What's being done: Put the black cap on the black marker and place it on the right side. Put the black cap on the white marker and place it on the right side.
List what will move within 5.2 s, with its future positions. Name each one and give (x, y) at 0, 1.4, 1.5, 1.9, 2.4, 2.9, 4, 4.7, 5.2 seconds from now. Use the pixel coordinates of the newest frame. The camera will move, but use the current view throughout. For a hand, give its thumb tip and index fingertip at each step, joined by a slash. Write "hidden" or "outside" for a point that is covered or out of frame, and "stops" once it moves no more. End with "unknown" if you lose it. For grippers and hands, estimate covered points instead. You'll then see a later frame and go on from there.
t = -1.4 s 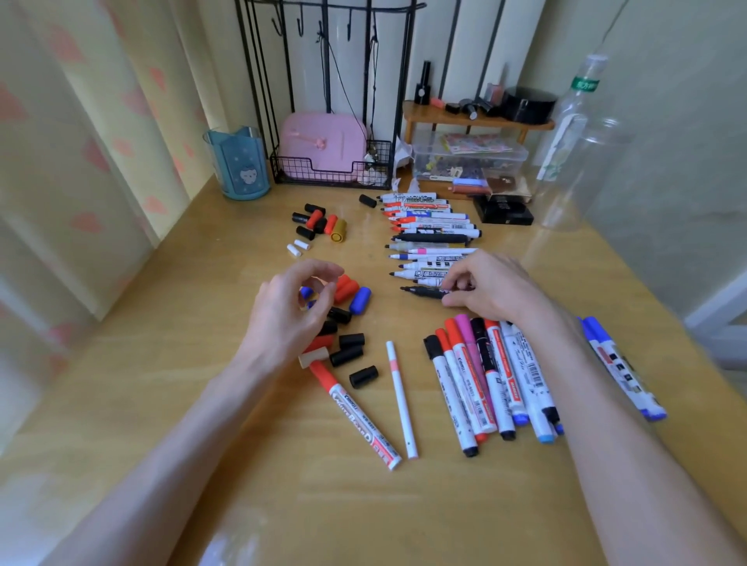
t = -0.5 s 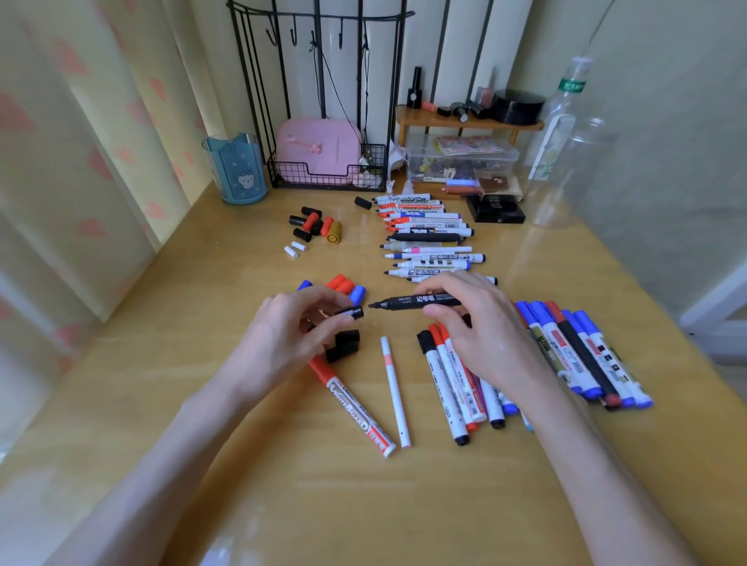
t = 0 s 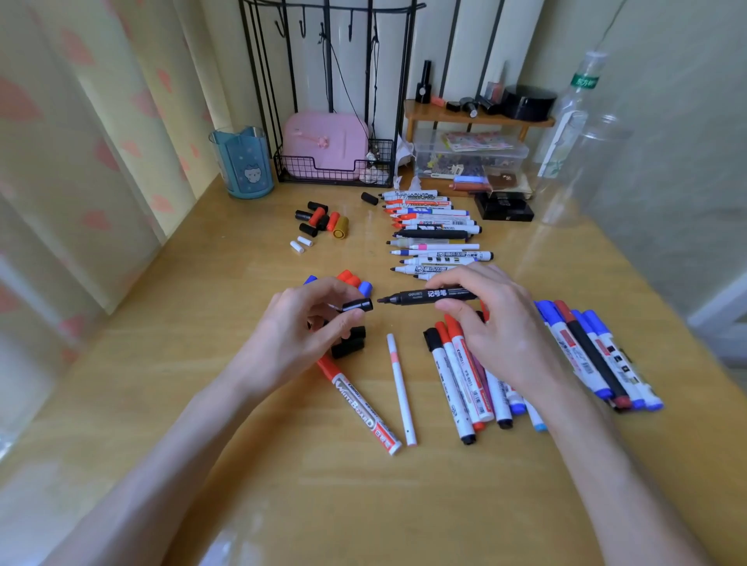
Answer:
black marker: (430, 296) (430, 291) (430, 291) (418, 301) (415, 299) (398, 306) (418, 306) (479, 342) (480, 365)
black cap: (347, 348) hidden hidden (353, 338) (359, 303) (355, 301) (371, 293) (471, 313) (471, 322)
left hand: (359, 312)/(358, 305) (370, 352)/(371, 329) (368, 360)/(366, 330) (356, 343)/(347, 335) (359, 308)/(364, 294) (351, 302)/(364, 295) (382, 314)/(385, 286) (385, 325)/(399, 310) (376, 319)/(388, 312)
right hand: (447, 299)/(432, 288) (462, 299)/(443, 278) (462, 297)/(445, 275) (443, 306)/(426, 287) (438, 303)/(419, 284) (422, 313)/(404, 290) (415, 311)/(416, 294) (474, 336)/(483, 316) (461, 319)/(468, 313)

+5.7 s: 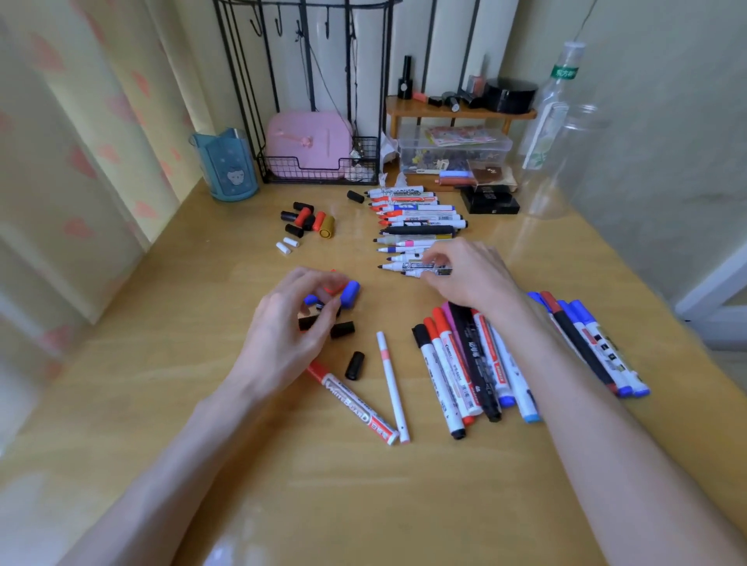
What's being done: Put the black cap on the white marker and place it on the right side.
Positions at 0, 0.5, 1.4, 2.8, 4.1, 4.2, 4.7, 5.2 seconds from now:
black cap: (342, 330) (341, 329) (347, 305) (466, 280) hidden hidden hidden hidden
white marker: (434, 272) (428, 281) (392, 301) (504, 312) (486, 378) stops
white whiteboard marker: (406, 266) (406, 266) (406, 266) (406, 266) (406, 266) (406, 266) (408, 279) (383, 285)
left hand: (333, 301)/(346, 283) (345, 336)/(339, 321) (352, 311)/(352, 297) (368, 318)/(371, 288) (359, 316)/(368, 301) (358, 319)/(369, 303) (330, 304)/(339, 285) (321, 319)/(316, 309)
right hand: (422, 270)/(426, 256) (428, 281)/(427, 273) (395, 302)/(384, 288) (483, 299)/(490, 281) (448, 294)/(449, 283) (429, 285)/(429, 267) (412, 278)/(411, 264) (379, 293)/(379, 281)

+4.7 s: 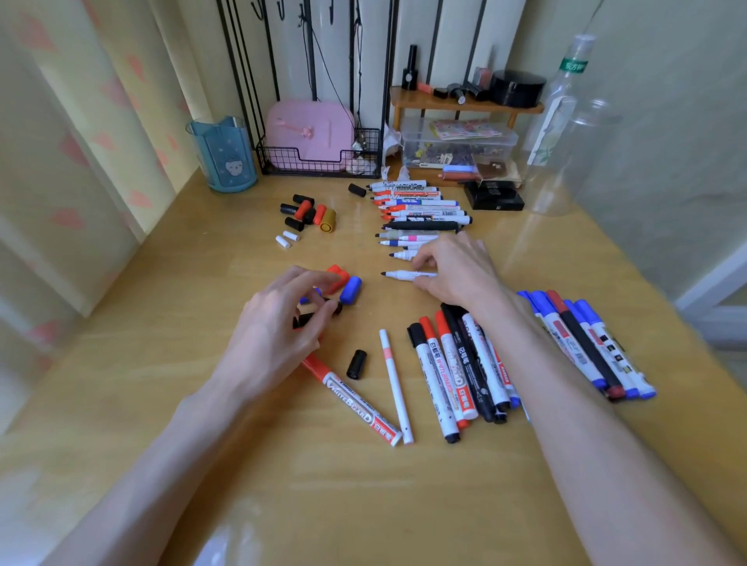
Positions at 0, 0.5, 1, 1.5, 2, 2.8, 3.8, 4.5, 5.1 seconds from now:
white whiteboard marker: (411, 275) (387, 283) (412, 313) (411, 317) (408, 319) (401, 316) (414, 315) (398, 309) (404, 312)
black cap: (356, 364) (356, 364) (356, 364) (356, 364) (356, 364) (356, 364) (325, 336) (333, 340) (333, 340)
glossy black cap: (303, 320) (301, 320) (320, 320) (328, 324) (362, 316) (349, 317) (363, 318) (353, 305) (365, 312)
left hand: (332, 301)/(342, 282) (322, 316)/(317, 306) (310, 312)/(318, 311) (329, 323)/(329, 319) (354, 316)/(355, 301) (361, 322)/(358, 323) (361, 328)/(348, 321) (348, 307)/(357, 298) (359, 313)/(367, 305)
right hand: (415, 275)/(413, 261) (382, 291)/(383, 278) (412, 316)/(406, 301) (412, 320)/(404, 304) (407, 321)/(395, 304) (412, 323)/(402, 302) (427, 317)/(414, 299) (405, 314)/(395, 295) (422, 317)/(403, 298)

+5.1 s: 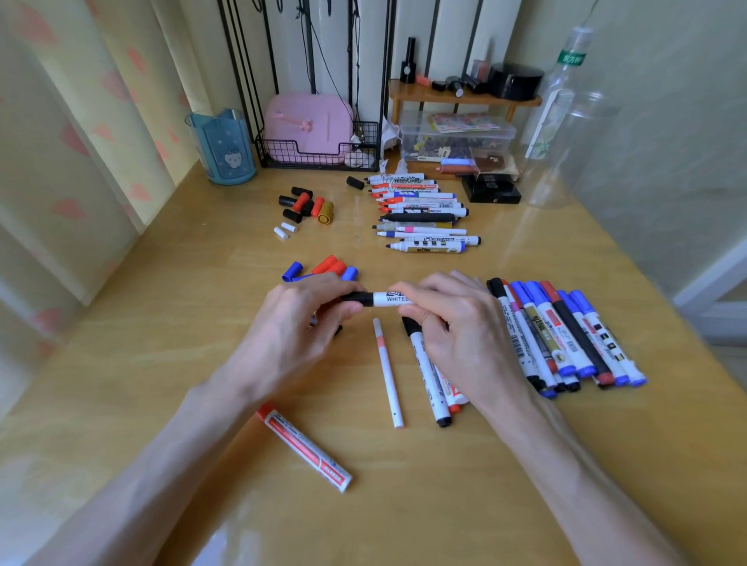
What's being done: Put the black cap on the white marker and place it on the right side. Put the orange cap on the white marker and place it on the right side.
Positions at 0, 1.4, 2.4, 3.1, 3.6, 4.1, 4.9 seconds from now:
white whiteboard marker: (397, 299) (415, 276) (450, 264) (453, 263) (436, 276) (406, 267) (408, 252)
glossy black cap: (360, 299) (284, 303) stops
white marker with orange cap and label: (301, 446) (308, 420) (407, 355) stops
thin white pen with pink band: (389, 372) (389, 372) (333, 366) (431, 345) (439, 355) stops
orange cap: (324, 265) (324, 265) (324, 265) (324, 265) (324, 265) (324, 265) (323, 240)
left hand: (354, 300)/(362, 293) (289, 402)/(302, 374) (356, 355)/(321, 341) (429, 330)/(403, 351) (385, 301)/(382, 309) (311, 272)/(312, 259) (319, 245)/(318, 240)
right hand: (416, 305)/(397, 286) (433, 286)/(423, 263) (464, 274)/(455, 250) (467, 274)/(458, 250) (442, 284)/(435, 261) (407, 275)/(402, 250) (409, 257)/(402, 237)

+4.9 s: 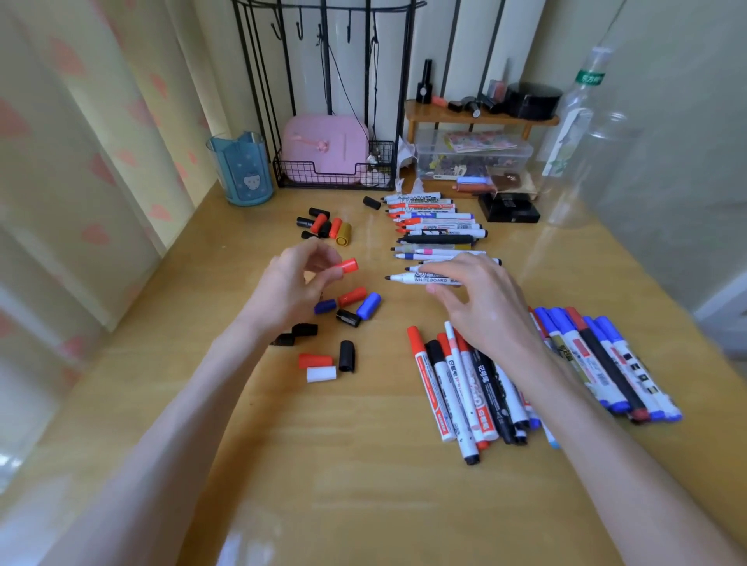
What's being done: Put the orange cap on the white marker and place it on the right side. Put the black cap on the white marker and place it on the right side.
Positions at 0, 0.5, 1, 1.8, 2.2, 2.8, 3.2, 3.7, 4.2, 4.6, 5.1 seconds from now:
white whiteboard marker: (430, 279) (406, 306) (394, 316) (424, 301) (419, 301) (413, 300) (409, 304) (400, 319) (391, 325) (392, 321) (411, 309)
glossy black cap: (282, 340) hidden hidden (283, 335) (328, 298) (338, 320) (347, 318) (350, 328) (355, 328) (355, 323) (318, 331)
orange cap: (344, 267) (351, 315) (361, 317) (364, 332) stops
left hand: (340, 271)/(338, 266) (349, 323)/(352, 318) (363, 321)/(365, 314) (315, 334)/(309, 321) (329, 296)/(330, 302) (351, 322)/(340, 322) (361, 330)/(354, 325) (365, 338)/(361, 323) (367, 330)/(359, 328) (367, 326)/(358, 329) (327, 328)/(321, 321)
right hand: (431, 284)/(424, 263) (418, 312)/(405, 291) (407, 322)/(393, 304) (439, 310)/(429, 287) (433, 309)/(421, 287) (430, 307)/(416, 284) (424, 310)/(411, 289) (420, 324)/(406, 303) (410, 330)/(394, 312) (418, 324)/(394, 307) (449, 314)/(417, 298)

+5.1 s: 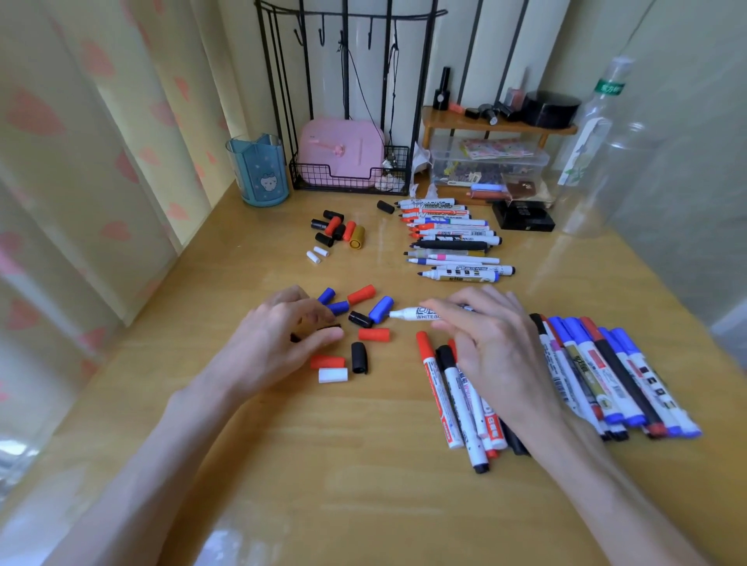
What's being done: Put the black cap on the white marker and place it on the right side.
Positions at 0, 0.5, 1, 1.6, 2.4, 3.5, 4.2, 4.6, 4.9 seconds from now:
white whiteboard marker: (425, 314) (412, 274) (427, 284) (411, 323) (405, 334) (438, 297) (445, 300) (441, 303) (434, 319)
glossy black cap: (341, 331) (312, 337) stops
black cap: (323, 239) (324, 238) (317, 250) (358, 318) (368, 333) (308, 336) (308, 336) (308, 336) hidden
black cap: (338, 232) (338, 232) hidden hidden hidden hidden (333, 238) (333, 286) (352, 314)
left hand: (341, 330)/(334, 322) (333, 242)/(319, 228) (335, 250)/(346, 232) (356, 326)/(368, 315) (365, 339)/(378, 328) (335, 245)/(338, 226) (332, 241)/(327, 228) (334, 296)/(341, 288) (355, 327)/(360, 308)
right hand: (463, 319)/(431, 303) (417, 281)/(409, 260) (433, 291)/(425, 269) (420, 331)/(407, 311) (420, 337)/(407, 325) (458, 311)/(447, 286) (457, 312)/(451, 285) (439, 312)/(436, 292) (426, 329)/(422, 304)

